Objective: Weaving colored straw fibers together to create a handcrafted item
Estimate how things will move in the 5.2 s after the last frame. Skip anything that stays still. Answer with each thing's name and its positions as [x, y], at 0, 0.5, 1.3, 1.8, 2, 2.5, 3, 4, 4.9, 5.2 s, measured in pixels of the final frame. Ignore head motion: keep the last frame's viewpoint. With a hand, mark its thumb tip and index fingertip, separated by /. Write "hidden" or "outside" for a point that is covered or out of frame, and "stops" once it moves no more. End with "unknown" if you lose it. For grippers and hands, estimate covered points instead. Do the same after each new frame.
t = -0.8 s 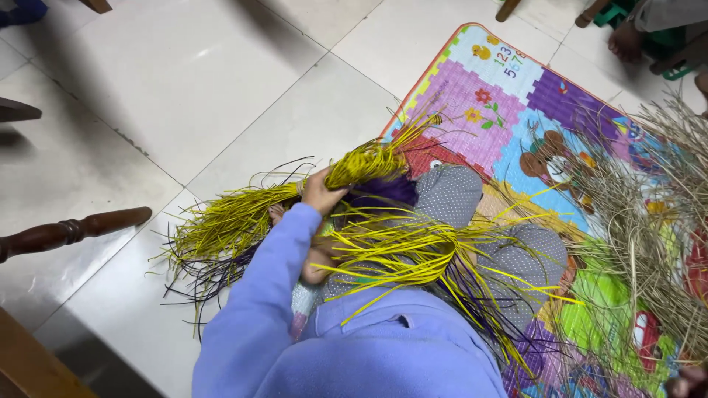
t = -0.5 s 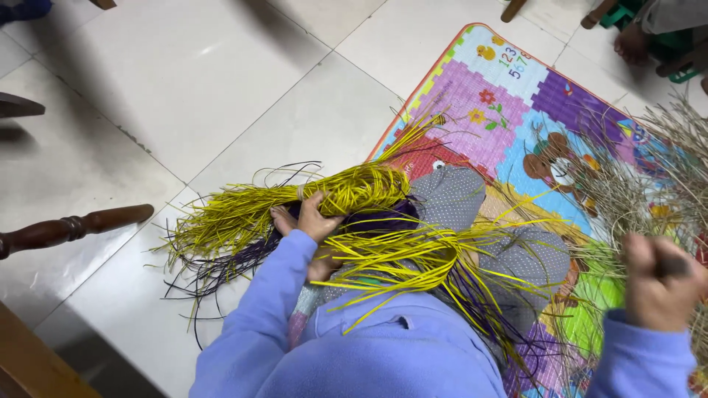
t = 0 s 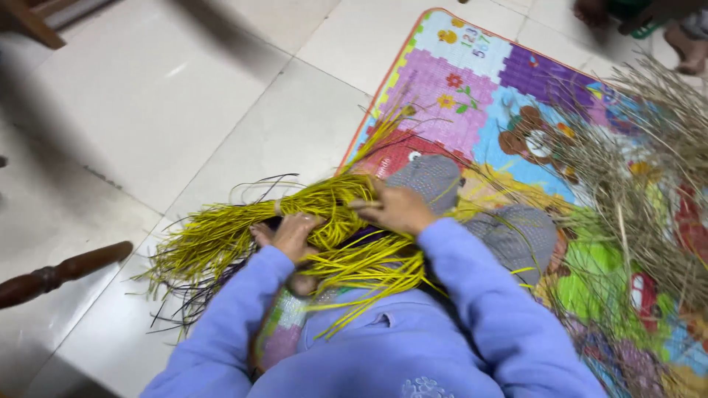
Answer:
large tied bundle of yellow straw: [277, 210] [239, 218] [306, 209] stops
small bunch of yellow straw strands: [379, 133] [379, 133] [373, 115] [485, 31] [532, 216] [596, 305] [681, 316] [651, 309] [626, 302] [621, 300]
small knife with dark handle: [366, 205] [362, 229] [371, 228] [562, 211] [573, 308] [534, 270] [680, 308] outside outside outside
left hand: [318, 252]/[321, 222] [342, 140]/[334, 131] [358, 140]/[354, 142] [402, 58]/[394, 61] [391, 187]/[402, 201] [449, 289]/[457, 289] [450, 294]/[448, 280] [447, 294]/[445, 287] stops
right hand: [369, 210]/[380, 194] [370, 233]/[381, 229] [379, 231]/[386, 226] [531, 198]/[528, 195] [530, 290]/[528, 284] [516, 272]/[492, 253] [634, 284]/[629, 270] [679, 298]/[677, 295] [659, 305]/[661, 296] [661, 306]/[665, 299]

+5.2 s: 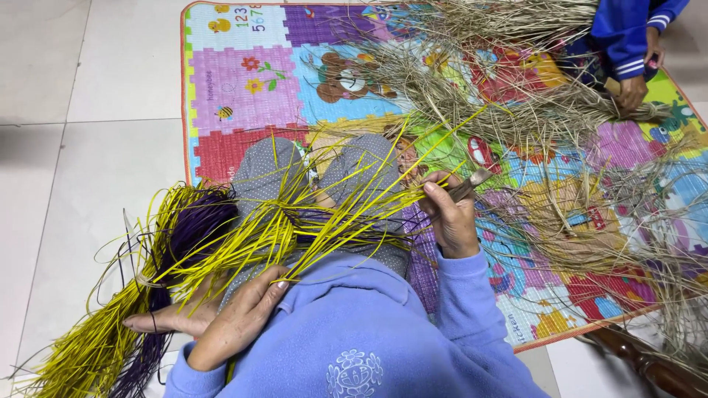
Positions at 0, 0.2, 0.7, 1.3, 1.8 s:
small knife with dark handle: [466, 187] [466, 186] [464, 185] [455, 188] [442, 185]

